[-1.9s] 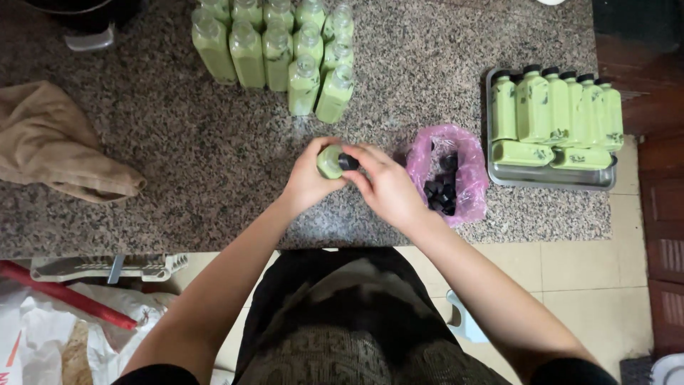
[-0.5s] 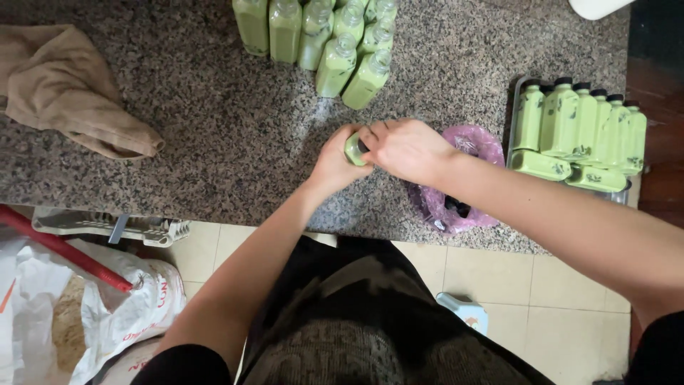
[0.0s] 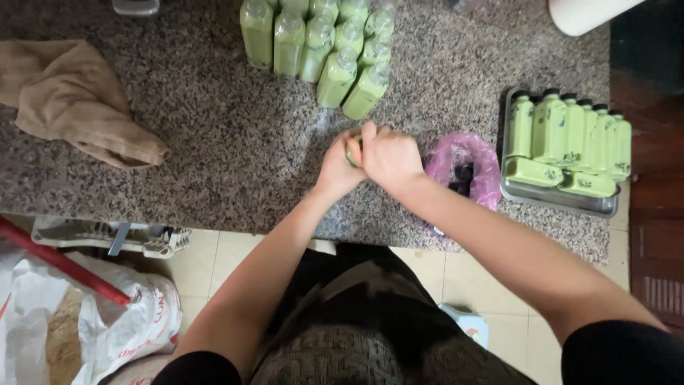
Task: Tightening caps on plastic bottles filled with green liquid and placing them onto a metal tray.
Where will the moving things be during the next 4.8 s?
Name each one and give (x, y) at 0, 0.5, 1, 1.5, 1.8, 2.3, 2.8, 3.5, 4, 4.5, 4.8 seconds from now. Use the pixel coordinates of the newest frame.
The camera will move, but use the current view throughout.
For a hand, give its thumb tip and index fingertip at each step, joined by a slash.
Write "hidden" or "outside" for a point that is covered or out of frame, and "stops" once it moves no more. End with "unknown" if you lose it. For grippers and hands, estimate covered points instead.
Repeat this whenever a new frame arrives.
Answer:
plastic bottle of green liquid: (353, 152) (394, 177) (418, 139) (423, 174) (428, 160) (430, 150) (483, 175) (618, 199) (666, 167) (627, 162) (633, 159)
black bottle cap: (391, 159) (434, 172) hidden hidden hidden (487, 122) (518, 127) (635, 167) (673, 141) (629, 133) (634, 130)
left hand: (379, 173)/(367, 138) (372, 140)/(393, 159) (376, 124)/(378, 122) (406, 141)/(409, 168) (396, 133)/(402, 153) (395, 133)/(406, 154) (441, 163)/(456, 185) (581, 201)/(573, 212) (566, 178)/(570, 165) (548, 159)/(532, 144) (546, 162)/(532, 145)
right hand: (357, 145)/(375, 138) (417, 181)/(434, 154) (474, 98)/(489, 122) (474, 178)/(491, 150) (478, 133)/(495, 141) (504, 97)/(479, 148) (495, 174)/(496, 160) (622, 212)/(632, 201) (646, 177)/(658, 169) (635, 162)/(627, 158) (642, 159)/(631, 156)

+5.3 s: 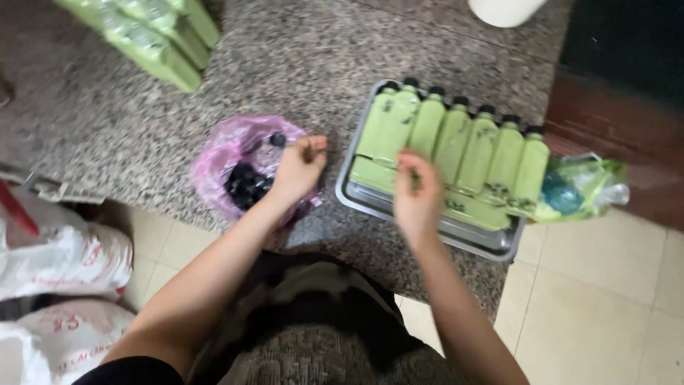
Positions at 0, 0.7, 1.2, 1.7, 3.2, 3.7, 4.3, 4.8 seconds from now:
plastic bottle of green liquid: (171, 64) (171, 64) (171, 64) (197, 66) (161, 80) (155, 74) (157, 75) (160, 79)
black bottle cap: hidden hidden hidden hidden (253, 139) (145, 65) (143, 62) (152, 68)
left hand: (323, 158)/(326, 142) (184, 111)/(185, 95) (195, 95)/(177, 62) (216, 88)/(195, 75) (178, 92)/(176, 77) (178, 92)/(172, 51) (174, 96)/(182, 73) (178, 100)/(185, 75)
right hand: (398, 166)/(397, 159) (255, 157)/(274, 146) (258, 166)/(278, 154) (253, 154)/(266, 149) (244, 141)/(258, 139) (137, 76)/(151, 56) (140, 72)/(147, 51) (147, 77)/(158, 57)

